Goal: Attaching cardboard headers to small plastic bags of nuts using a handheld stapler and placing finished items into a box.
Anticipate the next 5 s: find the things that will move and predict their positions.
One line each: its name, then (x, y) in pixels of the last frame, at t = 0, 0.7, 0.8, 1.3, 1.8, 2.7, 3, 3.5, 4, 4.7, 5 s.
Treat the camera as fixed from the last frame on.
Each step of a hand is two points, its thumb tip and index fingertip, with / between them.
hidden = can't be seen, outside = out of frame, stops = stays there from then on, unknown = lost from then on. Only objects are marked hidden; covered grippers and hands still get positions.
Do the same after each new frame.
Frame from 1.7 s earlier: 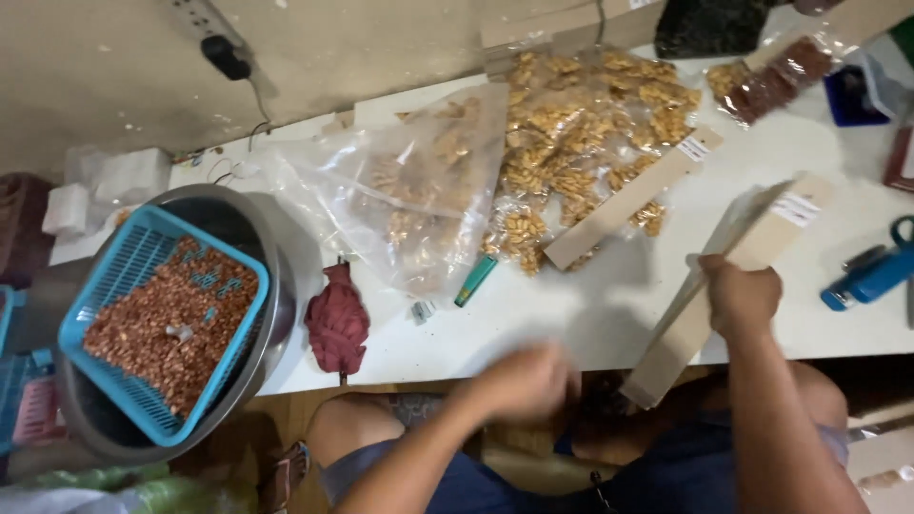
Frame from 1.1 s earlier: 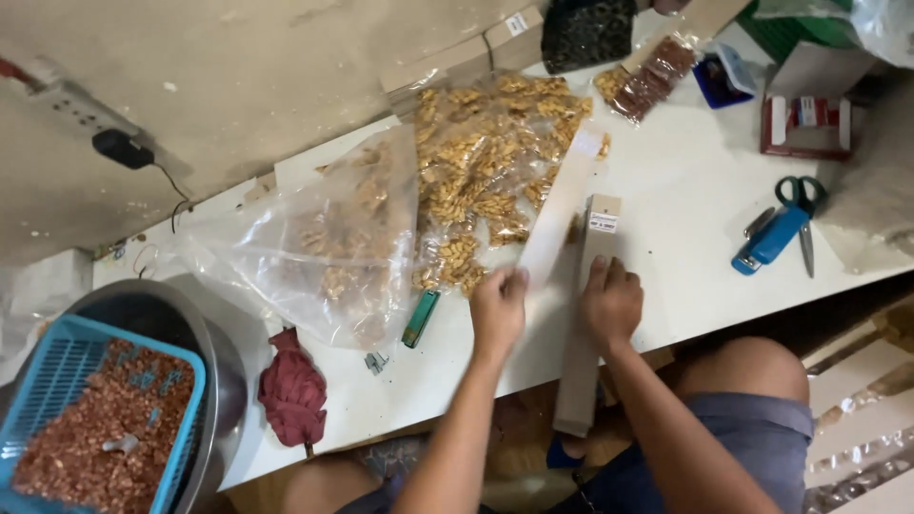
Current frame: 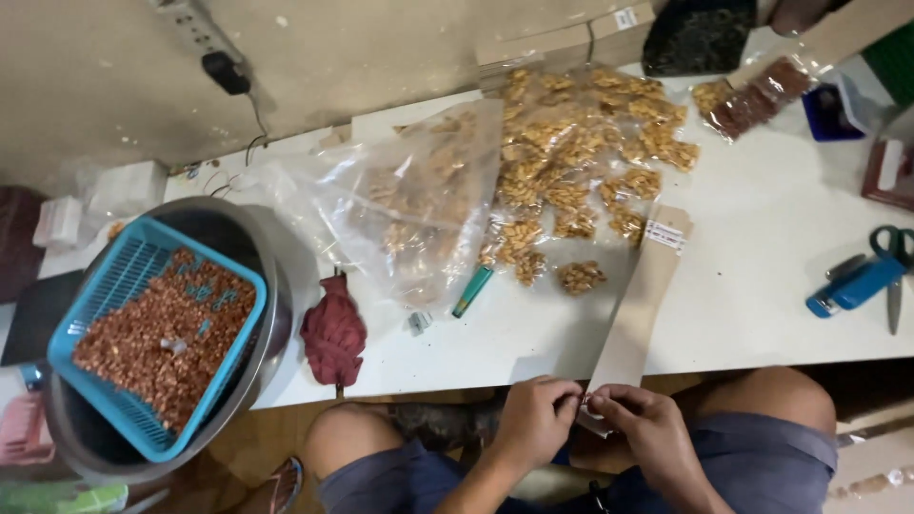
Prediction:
stack of cardboard header strips: (636, 317) (635, 322) (635, 322) (635, 322) (635, 322) (645, 315) (652, 331) (637, 331) (641, 334) (629, 334) (630, 334)
blue ink pad with lid: (834, 111) (834, 111) (834, 111) (829, 84) (738, 162) (553, 320) (579, 302) (573, 295) (583, 292) (566, 284) (555, 280)
small rubber stamp: hidden hidden hidden hidden hidden hidden hidden (575, 280) (572, 271) (541, 281) (536, 270)
small bag of yellow nuts: (580, 277) (580, 277) (580, 277) (580, 277) (580, 277) (580, 277) (567, 258) hidden hidden hidden hidden
left hand: (577, 396)/(584, 393) (534, 376)/(536, 371) (494, 330)/(494, 320) unknown
right hand: (595, 399)/(591, 403) (595, 366)/(591, 360) (699, 252)/(700, 240) (804, 105)/(862, 82) unknown

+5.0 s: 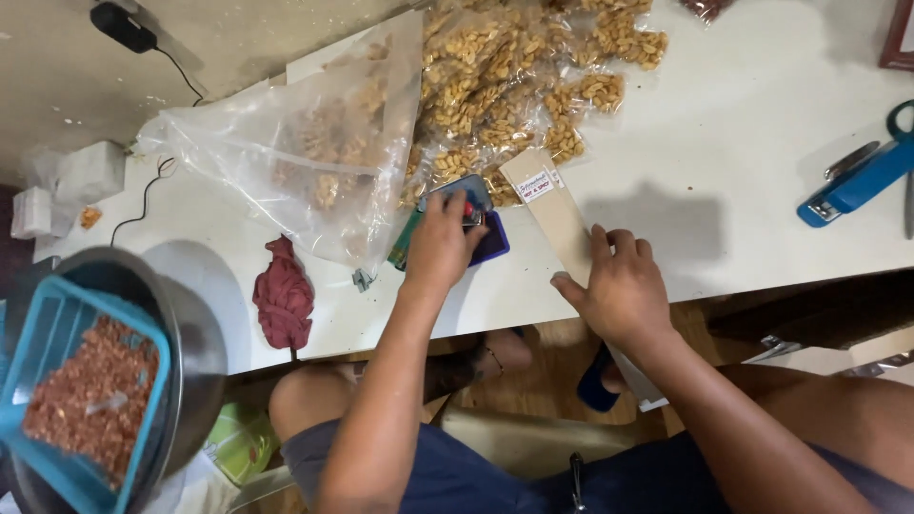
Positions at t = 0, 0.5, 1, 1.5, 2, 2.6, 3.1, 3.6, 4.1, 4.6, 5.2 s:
stack of cardboard header strips: (586, 276) (585, 279) (586, 270) (586, 274) (595, 277) (592, 265) (595, 270) (596, 275) (604, 276) stops
single labelled cardboard strip: hidden hidden hidden hidden (626, 245) (654, 249) (654, 249) (654, 249) hidden hidden hidden
fanned bunch of cardboard strips: hidden hidden hidden hidden hidden hidden hidden hidden (635, 232) (666, 235) (645, 265)
blue ink pad with lid: (476, 221) (498, 201) stops
small rubber stamp: (470, 213) (486, 225) (565, 178) (489, 214) (558, 176) (477, 230) (575, 177) (522, 189) (559, 186) (575, 180) (544, 205)
left hand: (490, 229)/(465, 197) (495, 230)/(488, 204) (566, 184)/(568, 160) (490, 219)/(478, 190) (559, 188)/(559, 167) (474, 237)/(470, 217) (575, 187)/(576, 163) (525, 191)/(517, 163) (559, 200)/(559, 176) (567, 186)/(581, 163) (545, 210)/(545, 191)
right hand: (562, 279)/(603, 230) (567, 275)/(600, 240) (571, 270)/(599, 238) (571, 275)/(604, 241) (611, 254)/(650, 219) (572, 268)/(608, 233) (573, 270)/(605, 240) (575, 272)/(609, 246) (609, 239)/(641, 219) (649, 211)/(648, 219) (606, 247)/(633, 241)

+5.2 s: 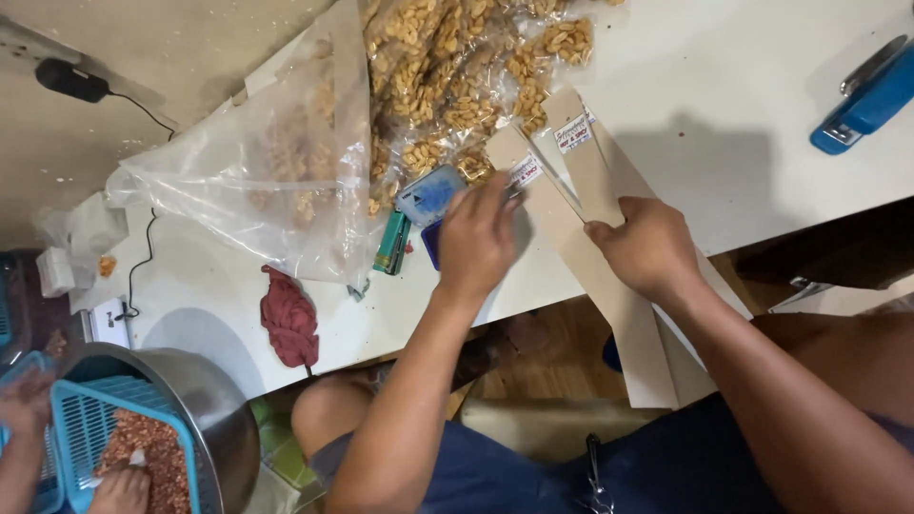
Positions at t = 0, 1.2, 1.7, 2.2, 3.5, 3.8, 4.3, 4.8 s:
fanned bunch of cardboard strips: (636, 236) (666, 217) (654, 217) (646, 209) (653, 226) (677, 215) (666, 208) (683, 199)
small rubber stamp: (510, 193) (451, 239) (527, 159) (534, 153) (505, 161) (447, 226) (460, 217) (452, 203)
left hand: (514, 198)/(510, 176) (451, 239)/(440, 215) (532, 171)/(529, 145) (526, 166)/(537, 133) (517, 162)/(504, 131) (452, 229)/(438, 204) (462, 221)/(452, 198) (458, 213)/(447, 190)
right hand: (588, 224)/(621, 209) (597, 212)/(629, 184) (629, 206)/(640, 194) (637, 186)/(643, 185) (604, 225)/(617, 203) (638, 190)/(676, 140) (603, 220)/(613, 200) (582, 213)/(601, 190)

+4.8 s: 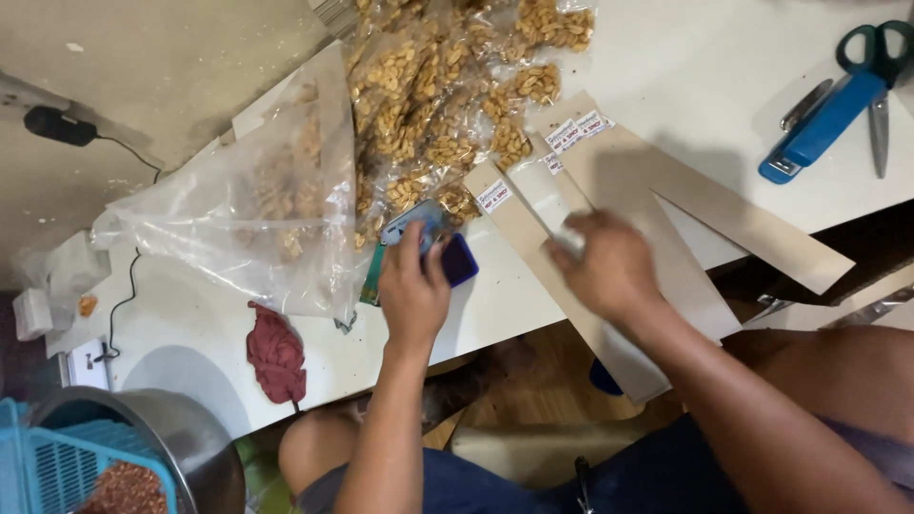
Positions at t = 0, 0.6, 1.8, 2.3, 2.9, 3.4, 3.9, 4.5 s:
stack of cardboard header strips: (564, 278) (563, 282) (578, 291) (566, 280) stops
fanned bunch of cardboard strips: (650, 228) (650, 228) (641, 224) (644, 231) (631, 237) (634, 237) (636, 239) (643, 229)
small rubber stamp: (433, 238) (499, 188) (510, 188) (446, 261) (505, 183) (438, 260) (510, 186) (422, 256)
left hand: (439, 247)/(427, 226) (506, 198)/(501, 174) (511, 198)/(513, 171) (446, 265)/(441, 241) (509, 190)/(511, 164) (437, 262)/(429, 238) (506, 195)/(508, 165) (427, 260)/(415, 235)
right hand: (556, 244)/(573, 221) (548, 261)/(559, 242) (607, 215)/(621, 195) (558, 264)/(568, 247) (601, 214)/(611, 209) (573, 249)/(582, 235) (583, 238)/(593, 229) (586, 223)/(609, 198)

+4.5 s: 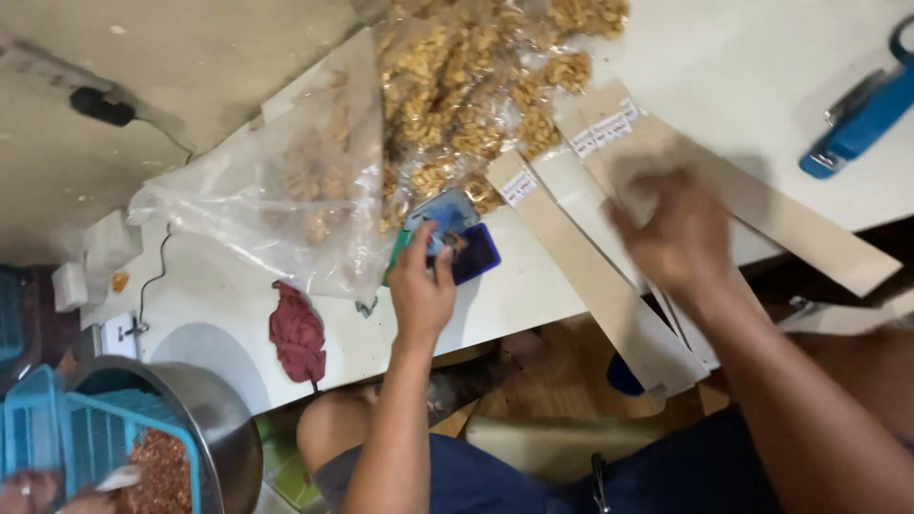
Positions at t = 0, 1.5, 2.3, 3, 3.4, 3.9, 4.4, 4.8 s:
fanned bunch of cardboard strips: (671, 221) (677, 219) (677, 219) (616, 236) (634, 234) (656, 240) (660, 239) (665, 224)
small rubber stamp: (444, 241) (466, 237) (517, 171) (453, 289) (446, 266) (524, 205) (489, 196) (456, 270)
left hand: (449, 245)/(438, 220) (467, 242)/(459, 220) (509, 187)/(511, 155) (448, 298)/(440, 273) (443, 280)/(435, 255) (520, 211)/(516, 186) (492, 197)/(485, 170) (451, 267)/(460, 234)
right hand: (613, 213)/(637, 188) (578, 257)/(586, 241) (578, 251)/(587, 239) (590, 232)/(602, 222) (572, 251)/(588, 241) (582, 239)/(609, 221) (579, 244)/(592, 235) (620, 203)/(671, 152)

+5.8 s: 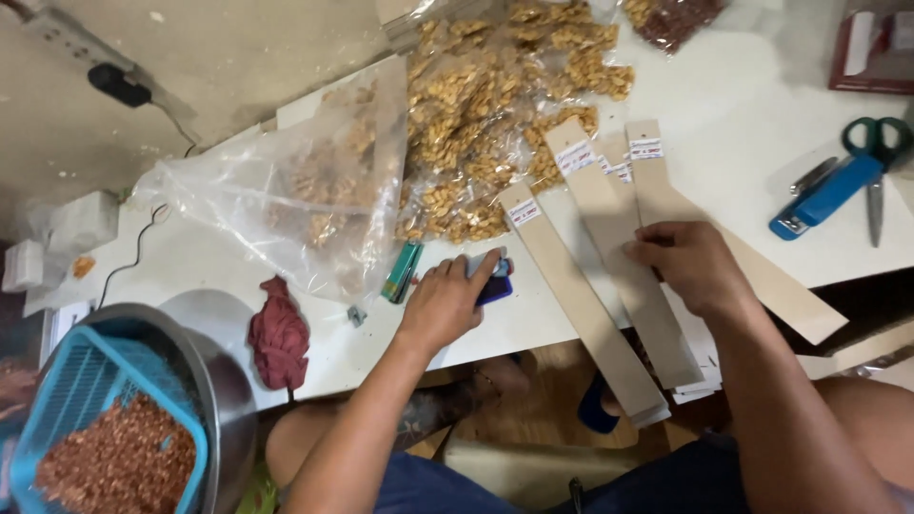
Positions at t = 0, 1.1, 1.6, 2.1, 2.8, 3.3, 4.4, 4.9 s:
stack of cardboard header strips: (583, 303) (583, 303) (586, 300) (782, 85) (791, 91) stops
fanned bunch of cardboard strips: (657, 257) (650, 233) (656, 233) outside outside (636, 185) (652, 179) (604, 214)
blue ink pad with lid: (486, 278) (735, 77) stops
blue stapler: (825, 196) (825, 196) (825, 196) (825, 196) (864, 192) (515, 243) (470, 262) (475, 240)
left hand: (477, 309)/(493, 252) (835, 180)/(815, 166) (613, 350)/(587, 351) (763, 170)/(746, 181) (858, 210)/(857, 204) (539, 250)/(519, 220) (463, 252)/(452, 217) (483, 255)/(456, 232)
right hand: (637, 248)/(641, 237) (649, 267)/(672, 227) (633, 274)/(692, 214) outside outside (590, 238)/(624, 190) (646, 200)/(669, 190) (586, 224)/(587, 204)

